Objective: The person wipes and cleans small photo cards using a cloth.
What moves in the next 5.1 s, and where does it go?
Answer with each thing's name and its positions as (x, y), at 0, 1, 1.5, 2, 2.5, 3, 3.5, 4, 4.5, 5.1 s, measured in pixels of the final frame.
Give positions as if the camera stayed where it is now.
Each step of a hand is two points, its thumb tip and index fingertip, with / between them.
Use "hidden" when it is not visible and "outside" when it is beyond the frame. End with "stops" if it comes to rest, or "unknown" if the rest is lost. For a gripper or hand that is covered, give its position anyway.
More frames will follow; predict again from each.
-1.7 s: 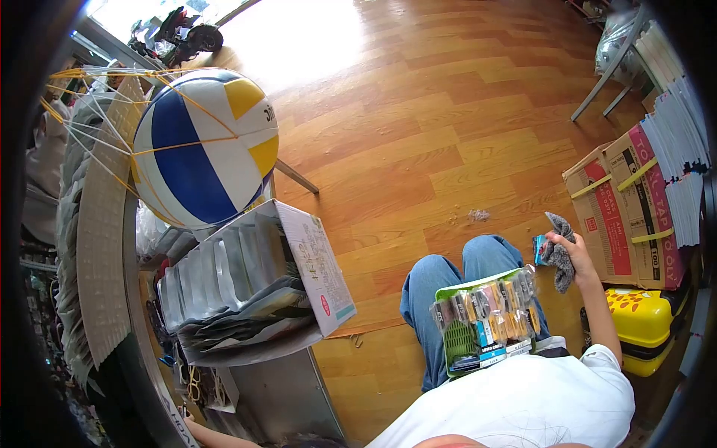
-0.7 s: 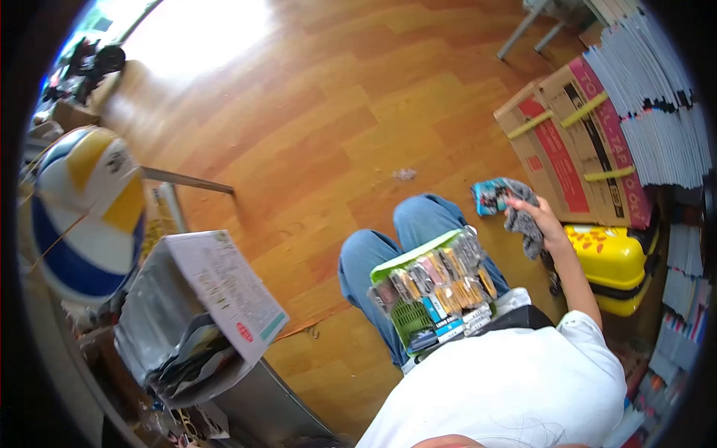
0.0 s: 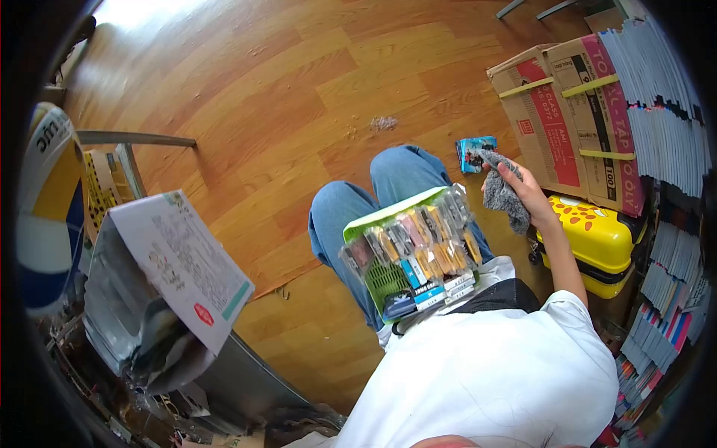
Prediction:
gray cleaning cloth: (504, 194) (517, 221) (512, 213) (508, 209) (494, 205) (498, 211) (426, 323) (470, 290) (446, 303) (446, 368)
portrait photo card: hidden hidden hidden hidden hidden hidden (291, 396) (424, 334) (392, 333) (409, 340)
pink and black card box: hidden (176, 439) (179, 433) (186, 428) (183, 429) (187, 445) (308, 421) (363, 363) (363, 355) (378, 341)
left hand: (123, 275)/(123, 274) (144, 429)/(142, 428) (169, 427)/(168, 426) (176, 424)/(174, 422) (193, 432)/(190, 429) outside/(207, 442) (314, 411)/(296, 407) (393, 351)/(359, 331) (386, 341)/(352, 333) (390, 337)/(371, 320)
right hand: (502, 163)/(489, 169) (516, 194)/(505, 193) (510, 187)/(500, 187) (504, 184)/(497, 185) (490, 185)/(483, 182) (489, 202)/(485, 191) (418, 336)/(398, 317) (450, 310)/(439, 296) (433, 309)/(425, 284) (443, 357)/(448, 382)

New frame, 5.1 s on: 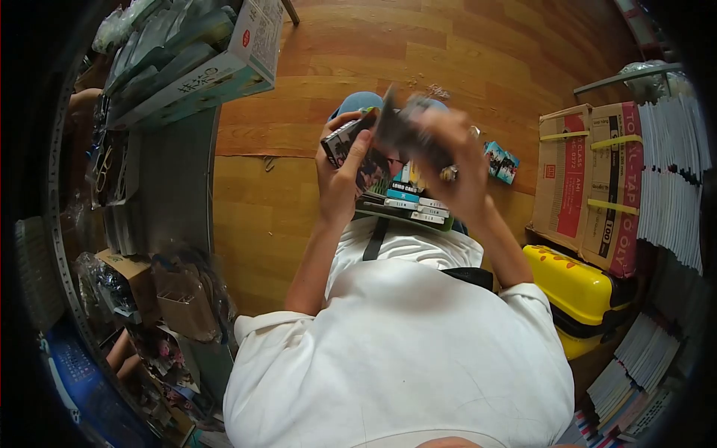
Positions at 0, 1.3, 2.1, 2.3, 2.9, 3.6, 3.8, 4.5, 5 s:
gray cleaning cloth: (412, 132) (395, 159) (382, 148) (461, 207) (543, 204) (496, 188) (504, 210) (428, 123) (460, 172)
portrait photo card: (375, 162) (365, 128) (355, 148) (363, 168) (554, 156) (509, 165) stops
pink and black card box: (350, 141) (358, 146) (351, 161) (355, 181) (453, 175) (394, 184) (398, 184) (394, 184) (403, 165)
left hand: (365, 135)/(358, 119) (325, 127)/(365, 111) (320, 129)/(358, 123) (320, 139)/(354, 137) (433, 132)/(459, 144) (366, 145)/(405, 150) (358, 139)/(412, 147) (353, 131)/(417, 150) (360, 107)/(427, 122)
right hand: (409, 151)/(414, 116) (392, 178)/(397, 136) (378, 177)/(365, 151) (402, 242)/(407, 216) (546, 190)/(544, 186) (506, 175)/(506, 185) (511, 188)/(501, 201) (434, 130)/(435, 107) (454, 200)/(454, 190)

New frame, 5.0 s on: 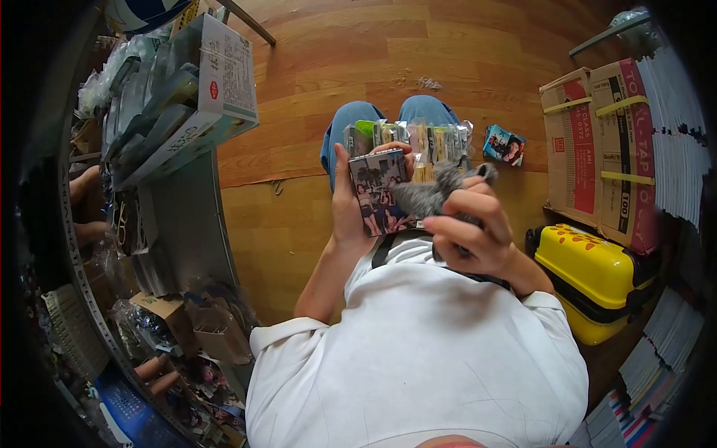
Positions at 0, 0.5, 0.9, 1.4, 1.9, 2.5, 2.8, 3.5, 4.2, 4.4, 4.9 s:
gray cleaning cloth: (437, 196) (395, 187) (386, 206) (432, 199) (428, 192) (447, 228) (455, 188) (456, 190) (405, 175) (421, 169) (443, 144)
pink and black card box: (383, 193) (365, 165) (345, 172) (392, 173) (417, 178) (426, 180) (404, 183) (422, 176) (380, 146) (377, 152) (402, 172)
left hand: (329, 144)/(401, 141) (311, 153)/(371, 134) (294, 164)/(345, 141) (353, 157)/(364, 146) (405, 184)/(408, 139) (438, 211)/(340, 164) (412, 203)/(315, 141) (414, 201)/(385, 107) (357, 148)/(381, 124) (349, 156)/(359, 125) (395, 185)/(377, 134)
right hand: (437, 223)/(429, 221) (360, 236)/(349, 226) (369, 208)/(361, 193) (411, 182)/(413, 148) (425, 175)/(445, 159) (452, 179)/(457, 158) (451, 160)/(457, 136) (450, 153)/(446, 132) (409, 161)/(413, 148) (426, 140)/(420, 126) (449, 96)/(441, 82)

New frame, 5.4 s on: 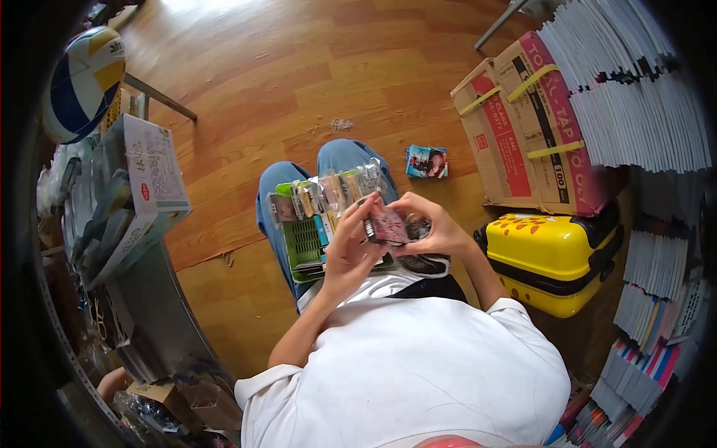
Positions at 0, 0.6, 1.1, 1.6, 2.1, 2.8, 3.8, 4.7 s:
gray cleaning cloth: (420, 246) (431, 189) (440, 197) (369, 205) (351, 204) (320, 246) (363, 216) (333, 227)
pink and black card box: (387, 225) (438, 160) stops
white-edged photo card box: hidden (305, 268) (309, 263) (311, 266) (304, 251) (315, 256) (317, 259) (318, 249)
left hand: (388, 248)/(372, 198) (244, 257)/(240, 243) (322, 258)/(316, 247) (328, 270)/(319, 257) (284, 247)/(283, 240) (297, 246)/(296, 237) (300, 248)/(300, 239) (292, 239)/(293, 228)
right hand: (399, 254)/(390, 213) (425, 168)/(449, 169) (442, 164)/(450, 153) (363, 164)/(362, 143) (362, 172)/(359, 153) (299, 235)/(300, 216) (339, 233)/(362, 219) (318, 250)/(318, 234)

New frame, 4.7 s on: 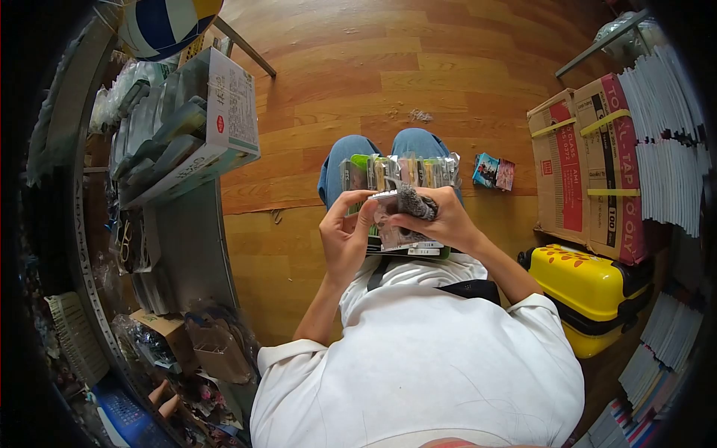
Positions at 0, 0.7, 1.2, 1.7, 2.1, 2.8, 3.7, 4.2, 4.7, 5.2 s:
gray cleaning cloth: (413, 204) (385, 193) (392, 190) (428, 175) (393, 195) (416, 194) (520, 220) (476, 197) (490, 229) (498, 206)
white-edged photo card box: (394, 221) (359, 202) (358, 220) (380, 177) (398, 239) (398, 241) (558, 171) (497, 168) (489, 169) (489, 169)
light blue card box: (389, 204) (389, 204) (389, 204) (389, 204) (389, 204) (389, 204) (389, 204) (389, 204) (388, 206) (371, 203)
left hand: (372, 205)/(374, 195) (338, 191)/(343, 184) (356, 203)/(356, 191) (371, 199)/(370, 186) (397, 226)/(394, 213) (387, 225)/(389, 215) (453, 213)/(459, 194) (346, 213)/(350, 201) (389, 218)/(379, 202) (369, 217)/(365, 209)
right hand: (393, 222)/(396, 207) (379, 218)/(388, 206) (390, 215)/(397, 192) (421, 180)/(423, 171) (406, 206)/(405, 187) (406, 216)/(405, 197) (520, 206)/(517, 199) (485, 178)/(481, 184) (497, 209)/(493, 216) (511, 187)/(501, 187)

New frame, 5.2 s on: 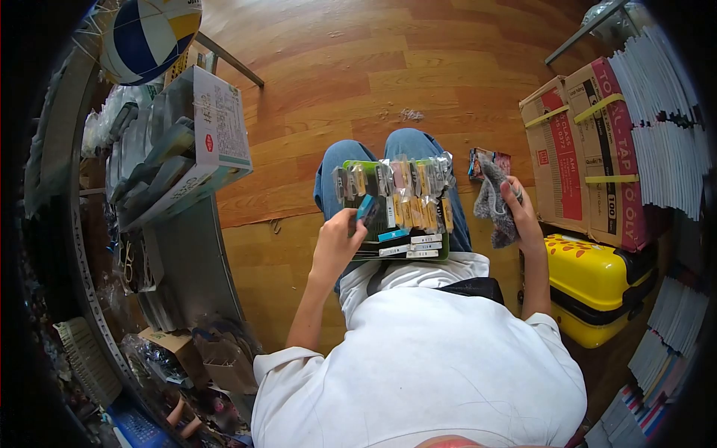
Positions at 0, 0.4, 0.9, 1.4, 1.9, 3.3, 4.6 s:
gray cleaning cloth: (494, 204) (347, 200) (382, 178) (402, 179) (396, 180) (426, 178) (395, 197)
light blue card box: (365, 209) (357, 231) (393, 227) (402, 220) (398, 228) (395, 184) (390, 231)
left hand: (364, 224)/(360, 215) (343, 216)/(345, 205) (369, 218)/(370, 205) (397, 231)/(392, 220) (387, 226)/(382, 215) (408, 213)/(395, 210) (395, 250)/(383, 234)
right hand: (505, 184)/(496, 183) (362, 214)/(362, 173) (395, 161)/(389, 171) (407, 163)/(413, 184) (391, 201)/(401, 191) (418, 159)/(422, 186) (379, 213)/(403, 199)

